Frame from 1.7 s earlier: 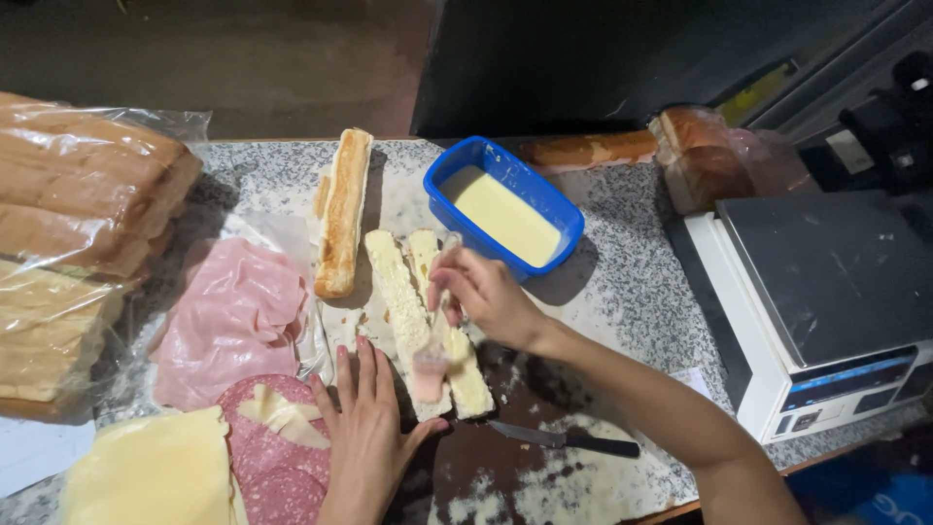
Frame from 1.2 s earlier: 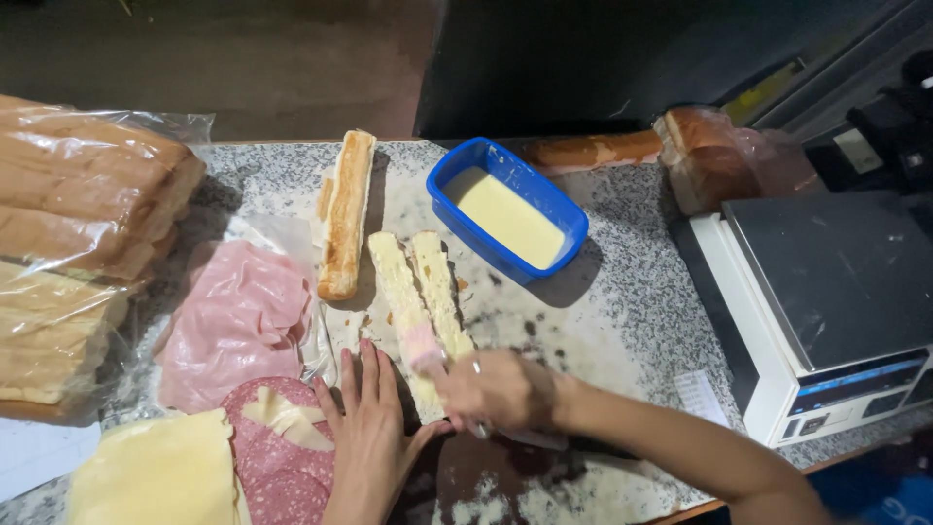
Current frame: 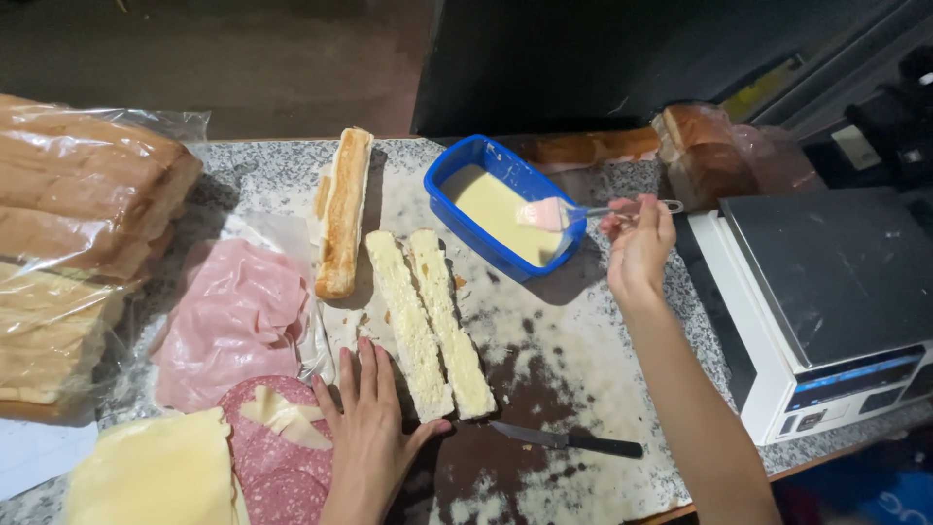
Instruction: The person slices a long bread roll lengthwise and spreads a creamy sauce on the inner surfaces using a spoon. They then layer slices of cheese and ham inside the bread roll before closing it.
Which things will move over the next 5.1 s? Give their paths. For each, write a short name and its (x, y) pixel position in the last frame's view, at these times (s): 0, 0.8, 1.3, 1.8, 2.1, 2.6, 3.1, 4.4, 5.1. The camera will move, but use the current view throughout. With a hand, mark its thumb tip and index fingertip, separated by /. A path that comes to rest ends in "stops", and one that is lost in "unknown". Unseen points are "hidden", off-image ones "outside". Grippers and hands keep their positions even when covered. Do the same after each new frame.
pink basting brush with clear handle: (586, 213) (457, 337) (435, 318) (421, 261) (441, 382) (532, 230) (523, 252) (533, 250) (533, 250)
cheese slice: (153, 461) (153, 461) (153, 461) (153, 461) (153, 461) (153, 461) (153, 461) (164, 484) (314, 463)
left hand: (452, 425)/(377, 346) (453, 423)/(377, 345) (454, 422)/(379, 347) (452, 420)/(393, 351) (447, 419)/(378, 343) (457, 426)/(379, 345) (376, 407)/(367, 385) (173, 456)/(155, 456) (330, 407)/(324, 344)
right hand: (648, 199)/(634, 199) (466, 276)/(455, 286) (438, 271)/(429, 285) (441, 258)/(435, 260) (457, 408)/(465, 414) (542, 247)/(541, 236) (501, 331)/(513, 274) (274, 463)/(255, 444) (318, 425)/(297, 334)

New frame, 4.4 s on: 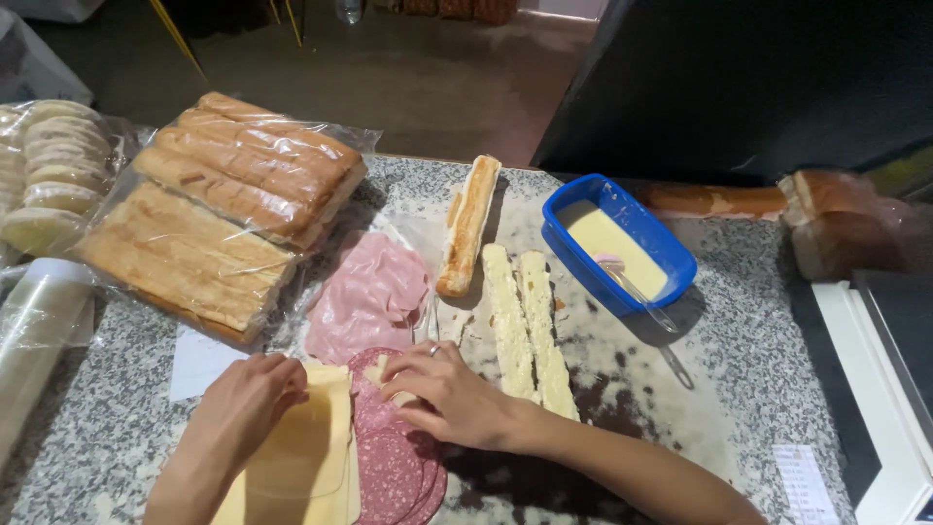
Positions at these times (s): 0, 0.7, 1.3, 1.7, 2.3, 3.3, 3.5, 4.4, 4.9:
cheese slice: (299, 416) (441, 414) (570, 295) (576, 274) (568, 286) (552, 374) (551, 372) (558, 383) (548, 382)
left hand: (305, 396)/(293, 393) (454, 378)/(459, 324) (535, 322)/(511, 281) (540, 284)/(532, 268) (532, 262)/(530, 268) (540, 338)/(554, 326) (546, 325)/(558, 322) (560, 345)/(570, 324) (545, 336)/(556, 316)
right hand: (394, 417)/(380, 398) (448, 388)/(438, 312) (601, 285)/(608, 274) (602, 285)/(604, 250) (610, 279)/(598, 271) (576, 416)/(575, 413) (569, 418)/(577, 409) (580, 403)/(578, 386) (567, 401)/(567, 392)

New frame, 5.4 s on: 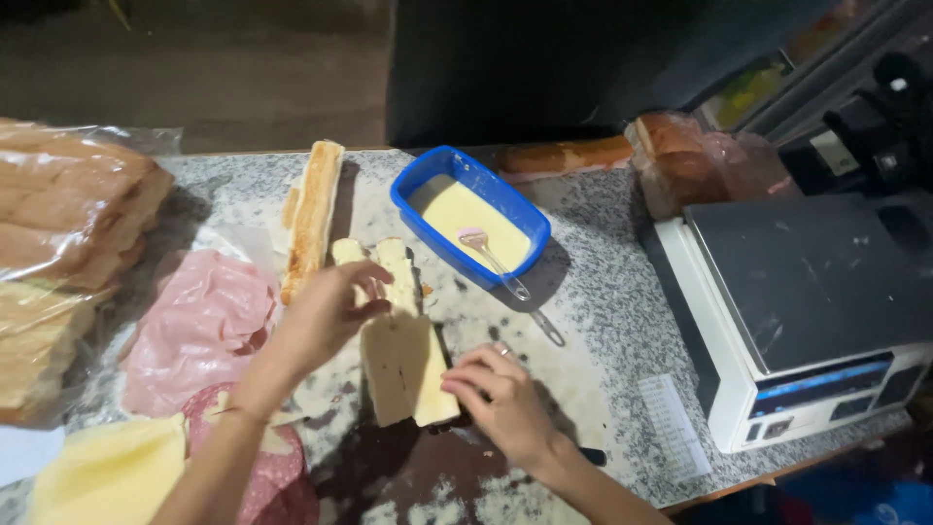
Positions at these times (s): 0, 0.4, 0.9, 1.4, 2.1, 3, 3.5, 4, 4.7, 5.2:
cheese slice: (114, 467) (114, 467) (134, 508) (141, 501) (228, 386) (389, 252) (387, 266) (381, 266) (396, 303) (397, 285)
left hand: (381, 308)/(383, 291) (90, 444)/(90, 440) (164, 523)/(144, 518) (172, 521)/(139, 513) (216, 361)/(225, 346) (360, 268)/(352, 250) (354, 251)/(354, 250) (346, 241)/(345, 255) (381, 272)/(378, 261) (407, 258)/(395, 242)
right hand: (444, 388)/(442, 377) (412, 370)/(412, 365) (321, 402)/(316, 395) (325, 372)/(322, 364) (333, 316)/(322, 304) (422, 250)/(416, 232) (423, 246)/(416, 248) (426, 242)/(411, 258) (418, 308)/(427, 308) (405, 302)/(424, 340)

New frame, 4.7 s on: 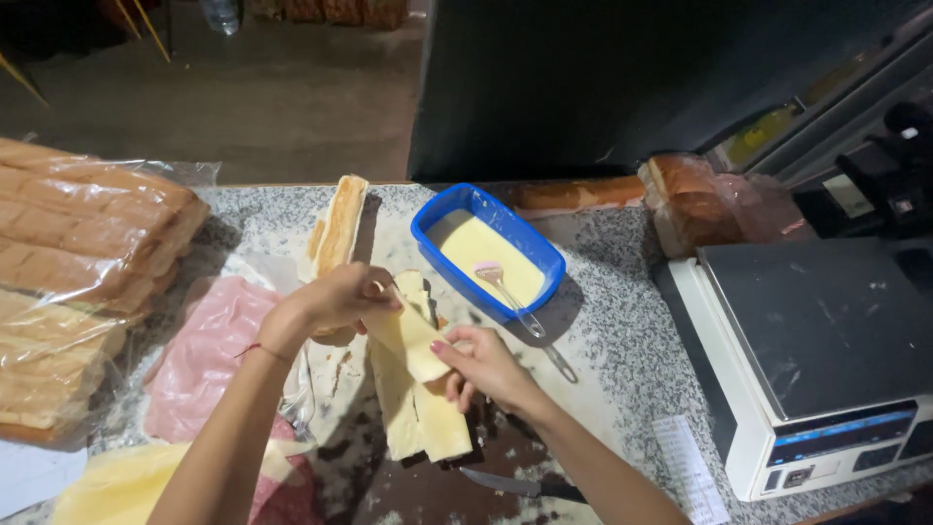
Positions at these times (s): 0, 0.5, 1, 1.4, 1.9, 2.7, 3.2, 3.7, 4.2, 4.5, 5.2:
cheese slice: (410, 337) (411, 318) (416, 316) (408, 311) stops
plastic bag of bread rolls: (76, 287) (76, 287) (76, 287) (76, 287) (91, 291) (99, 296) outside outside stops
pile of ham slices on plastic: (208, 354) (208, 354) (208, 354) (208, 354) (208, 354) (208, 354) (208, 354) (248, 350) (244, 300) (221, 279) (215, 266)
stack of cheese slices: (124, 489) (124, 489) (124, 489) (124, 489) (124, 489) (124, 489) (124, 489) (124, 489) (155, 519) (146, 507) (115, 490)
stack of salami slices: (281, 481) (281, 481) (281, 481) (281, 481) (281, 481) (281, 481) (281, 481) (281, 481) (281, 481) (281, 481) (245, 511)
left hand: (396, 306)/(394, 294) (422, 291)/(411, 275) (412, 280)/(405, 268) (181, 316)/(168, 312) outside outside outside outside (137, 487)/(124, 475) (150, 470)/(128, 469) (152, 458)/(153, 442)
right hand: (432, 343)/(440, 343) (419, 337)/(436, 375) (427, 342)/(460, 372) (383, 343)/(402, 346) (156, 281)/(210, 258) (85, 229)/(141, 232) outside/(22, 313) (254, 280)/(270, 274) (249, 215)/(250, 223) (217, 214)/(218, 178) (230, 481)/(255, 444)

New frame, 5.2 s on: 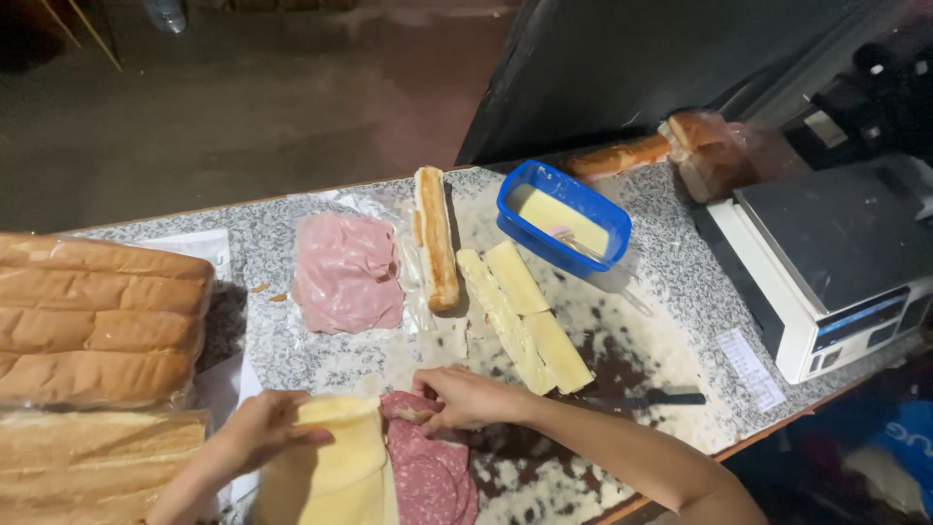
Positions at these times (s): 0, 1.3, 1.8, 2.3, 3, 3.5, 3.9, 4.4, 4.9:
stack of cheese slices: (327, 461) (314, 400) stops
stack of salami slices: (429, 461) (412, 394) stops
ham slice: hidden hidden hidden (339, 278) (339, 279) (360, 296) (471, 273) (527, 258) (547, 242)
left hand: (331, 436)/(321, 425) (302, 385)/(304, 370) (321, 289)/(317, 277) (316, 266)/(313, 264) (323, 282)/(326, 261) (343, 303)/(339, 304) (425, 270)/(423, 245) (525, 249)/(513, 222) (546, 261)/(511, 194)
right hand: (420, 437)/(425, 406) (429, 232)/(438, 212) (428, 237)/(426, 206) (347, 263)/(351, 257) (357, 286)/(356, 280) (381, 280)/(371, 267) (486, 248)/(478, 238) (567, 249)/(556, 221) (586, 253)/(587, 206)

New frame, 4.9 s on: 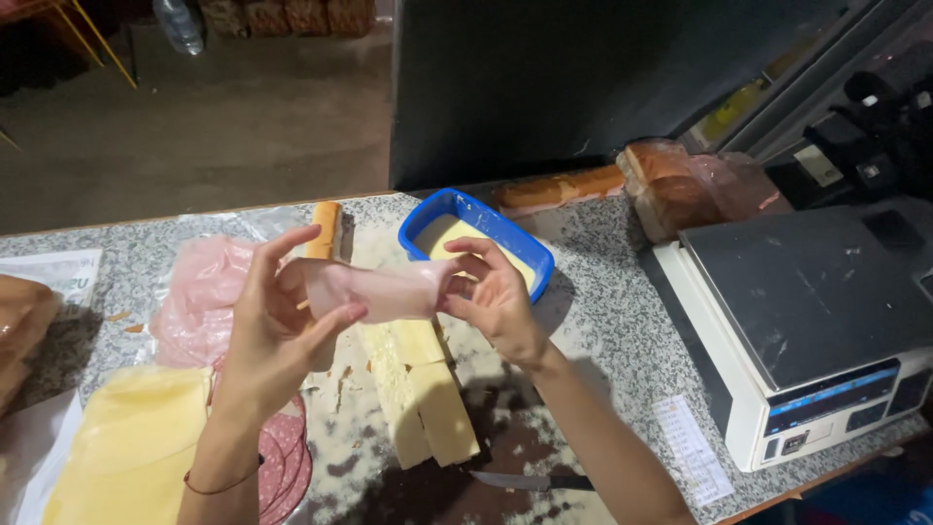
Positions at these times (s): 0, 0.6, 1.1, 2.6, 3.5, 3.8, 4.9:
ham slice: (376, 290) (387, 300) (378, 300) (374, 319) (410, 320) (408, 317) (396, 315)
left hand: (360, 315)/(320, 231) (356, 323)/(334, 259) (358, 331)/(358, 282) (343, 328)/(340, 310) (403, 293)/(412, 275) (406, 293)/(410, 267) (246, 313)/(243, 292)
right hand: (435, 305)/(446, 248) (456, 292)/(464, 253) (439, 303)/(435, 275) (416, 318)/(411, 303) (422, 339)/(430, 330) (427, 342)/(434, 339) (395, 344)/(390, 334)

